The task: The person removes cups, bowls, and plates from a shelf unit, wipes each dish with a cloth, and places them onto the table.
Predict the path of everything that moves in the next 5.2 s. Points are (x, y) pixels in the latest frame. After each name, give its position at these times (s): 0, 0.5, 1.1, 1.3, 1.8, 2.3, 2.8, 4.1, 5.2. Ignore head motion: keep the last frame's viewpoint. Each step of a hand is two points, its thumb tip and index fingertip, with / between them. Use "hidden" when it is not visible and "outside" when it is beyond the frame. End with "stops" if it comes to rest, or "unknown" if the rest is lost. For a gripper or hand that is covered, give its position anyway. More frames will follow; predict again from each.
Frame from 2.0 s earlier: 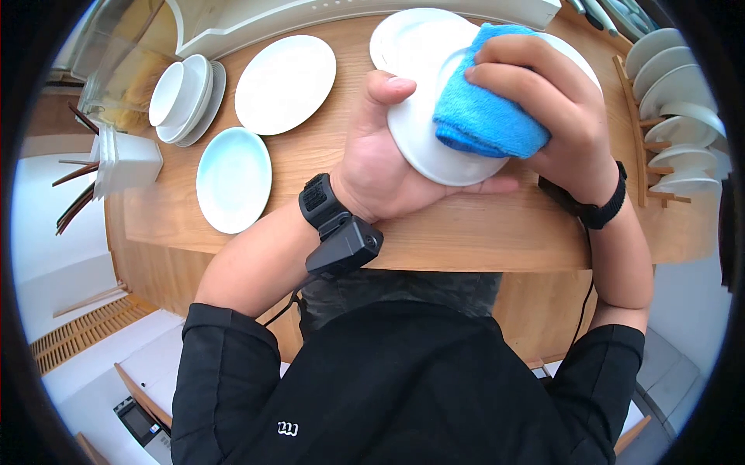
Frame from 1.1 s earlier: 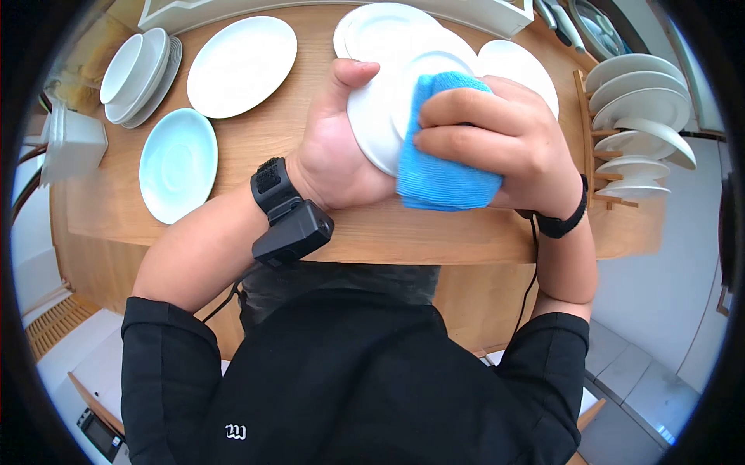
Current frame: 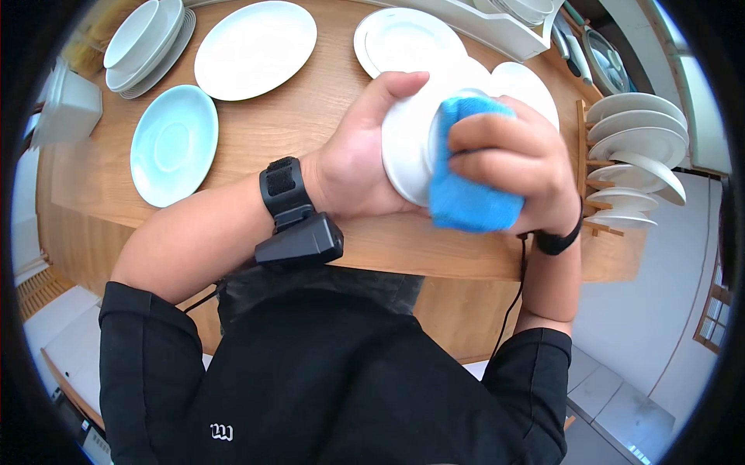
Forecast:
white plate with foot ring: (445, 135) (440, 122) (463, 87) (482, 110) (465, 64) (458, 58) (420, 56) (448, 153) (444, 163)
blue cloth: (474, 171) (497, 157) (552, 109) (562, 138) (540, 139) (553, 112) (525, 115) (427, 201) (474, 126)
left hand: (410, 62)/(480, 93) (401, 54)/(473, 84) (457, 140)/(494, 87) (450, 189)/(510, 81) (469, 153)/outside (472, 138)/outside (379, 39)/(450, 3) (440, 68)/(484, 122) (436, 69)/(493, 135)
right hand: (470, 181)/(482, 156) (481, 178)/(499, 153) (567, 91)/(539, 58) (597, 95)/(532, 51) (542, 88)/(491, 55) (567, 73)/(531, 59) (513, 128)/(505, 69) (443, 208)/(432, 189) (470, 139)/(474, 98)

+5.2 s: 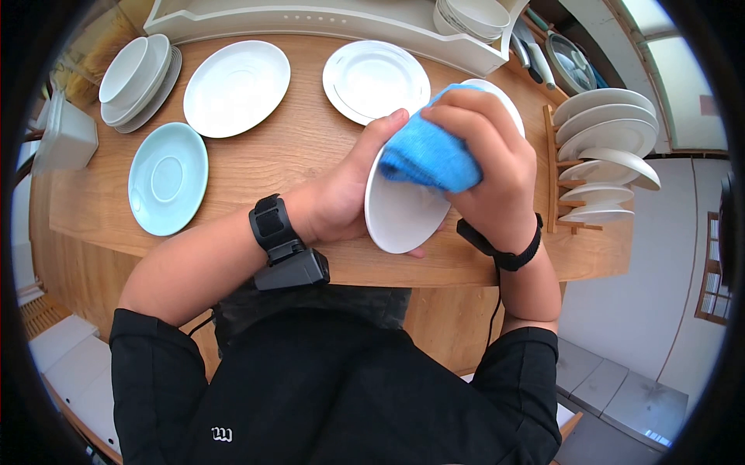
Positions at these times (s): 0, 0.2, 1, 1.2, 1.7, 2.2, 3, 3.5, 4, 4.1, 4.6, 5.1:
white plate with foot ring: (410, 184) (407, 174) (408, 173) (402, 163) (409, 190) (401, 175) (402, 172) (410, 178) (408, 180) (411, 181) (395, 159) (287, 193)
blue cloth: (431, 149) (399, 216) (422, 155) (437, 163) (416, 194) (440, 213) (451, 193) (432, 144) (425, 167) (421, 208) (515, 207) (505, 297)
left hand: (394, 102)/(454, 154) (377, 88)/(446, 141) (388, 92)/(451, 138) (376, 92)/(443, 124) (398, 102)/(454, 155) (366, 92)/(436, 122) (360, 88)/(443, 124) (380, 96)/(446, 136) (381, 99)/(447, 136) (374, 102)/(443, 140) (320, 119)/(433, 122) (244, 246)/(223, 147)
right hand: (430, 161)/(427, 125) (411, 224)/(393, 205) (430, 174)/(423, 149) (450, 174)/(451, 150) (416, 199)/(408, 170) (449, 220)/(441, 202) (458, 188)/(457, 165) (425, 161)/(420, 127) (422, 184)/(417, 159) (416, 213)/(409, 193) (506, 216)/(521, 201) (518, 283)/(515, 267)

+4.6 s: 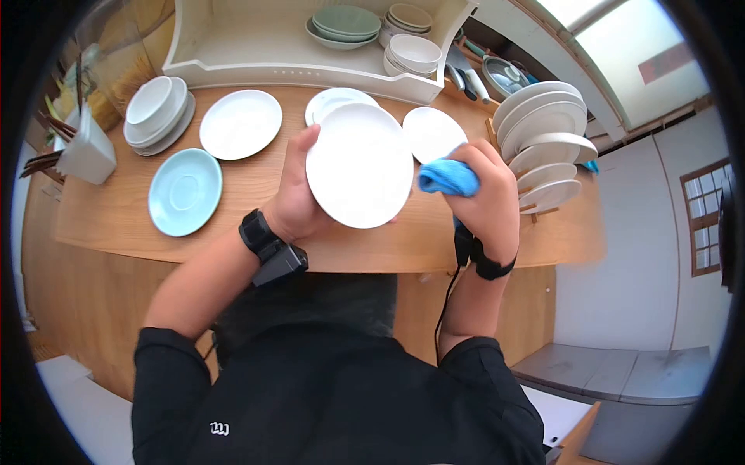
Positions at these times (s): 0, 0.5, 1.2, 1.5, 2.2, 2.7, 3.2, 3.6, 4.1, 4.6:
white plate with foot ring: (360, 164) (282, 200) (287, 213) (288, 211) (283, 196) stops
blue cloth: (448, 178) (468, 265) (466, 240) (485, 200) (478, 178) (465, 185) (456, 250) (450, 298) (430, 313) (430, 339)
plain white plate: (434, 137) (434, 137) (434, 137) (434, 137) (434, 137) (429, 138) (440, 187) (441, 221) (434, 246) (419, 252)
left hand: (309, 124)/(379, 129) (256, 216)/(240, 156) (299, 264)/(263, 175) (293, 263)/(268, 180) (289, 257)/(285, 215) (292, 257)/(289, 224) (294, 258)/(294, 219) (334, 321)/(346, 308) (380, 321)/(394, 308) (348, 276)/(382, 283)
right hand: (444, 187)/(451, 172) (476, 248)/(471, 238) (472, 220)/(468, 202) (494, 178)/(483, 180) (474, 161)/(473, 161) (458, 171)/(457, 172) (450, 246)/(451, 231) (447, 298)/(444, 260) (424, 312)/(431, 283) (426, 326)/(438, 305)

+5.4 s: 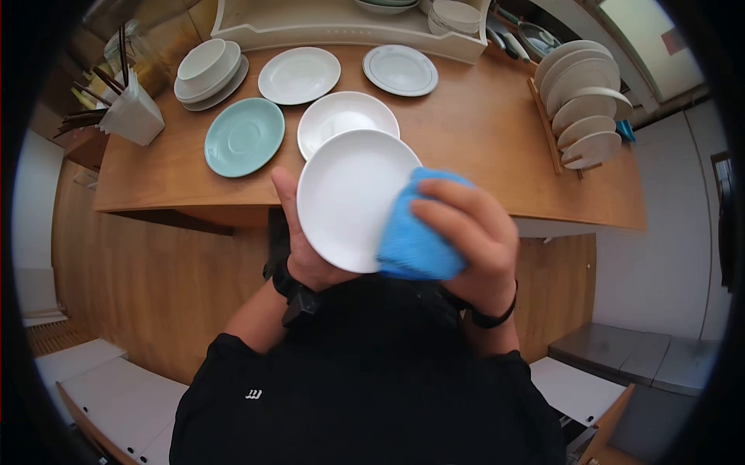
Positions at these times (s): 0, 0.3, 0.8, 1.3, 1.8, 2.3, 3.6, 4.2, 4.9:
blue cloth: (419, 232) (383, 243) (374, 272) (386, 244) (401, 224) (387, 284) (410, 224) (381, 236) (443, 233)
plain white plate: (361, 201) (388, 229) (379, 237) (379, 201) (361, 192) (372, 208) (392, 224) (369, 208) (378, 217)
left hand: (266, 167)/(386, 150) (329, 208)/(407, 202) (326, 195)/(402, 203) (305, 151)/(400, 162) (301, 162)/(377, 146) (319, 166)/(406, 172) (351, 188)/(406, 188) (307, 170)/(399, 163) (327, 179)/(394, 179)
right hand: (429, 229)/(445, 199) (401, 238)/(389, 216) (385, 267)/(375, 255) (398, 244)/(389, 221) (400, 227)/(402, 198) (392, 281)/(384, 267) (409, 223)/(423, 194) (399, 262)/(370, 219) (440, 236)/(429, 198)

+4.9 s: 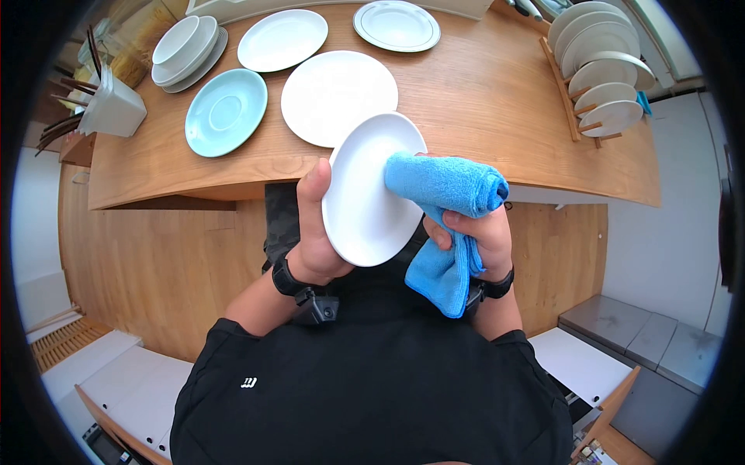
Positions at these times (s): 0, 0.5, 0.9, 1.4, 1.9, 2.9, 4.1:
blue cloth: (449, 209) (388, 229) (383, 243) (398, 201) (386, 232) (395, 221) (434, 292)
plain white plate: (375, 189) (382, 189) (398, 194) (386, 208) (399, 210) (362, 219) (361, 262)
left hand: (307, 153)/(392, 146) (330, 159)/(412, 154) (346, 150)/(420, 148) (337, 170)/(418, 169) (326, 186)/(416, 168) (288, 170)/(385, 163) (249, 230)/(369, 199)
right hand: (446, 213)/(432, 167) (393, 229)/(391, 208) (391, 247)/(386, 228) (402, 214)/(401, 200) (393, 246)/(381, 235) (403, 231)/(398, 210) (438, 285)/(434, 274)

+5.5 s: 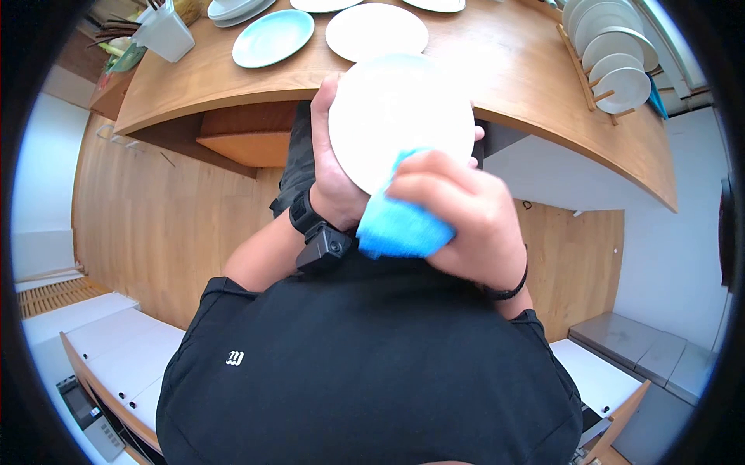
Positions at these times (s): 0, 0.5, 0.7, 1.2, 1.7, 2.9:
blue cloth: (404, 215) (446, 164) (412, 220) (461, 152) (398, 241) (558, 172)
plain white plate: (400, 128) (383, 127) (394, 135) (406, 147) (436, 182) (457, 163)
left hand: (317, 75)/(435, 74) (287, 84)/(421, 71) (302, 81)/(436, 81) (334, 92)/(435, 96) (409, 114)/(472, 154) (415, 117)/(434, 114)
right hand: (420, 204)/(410, 180) (445, 183)/(442, 157) (422, 213)/(419, 188) (449, 168)/(453, 143) (411, 237)/(398, 219) (543, 167)/(563, 136)

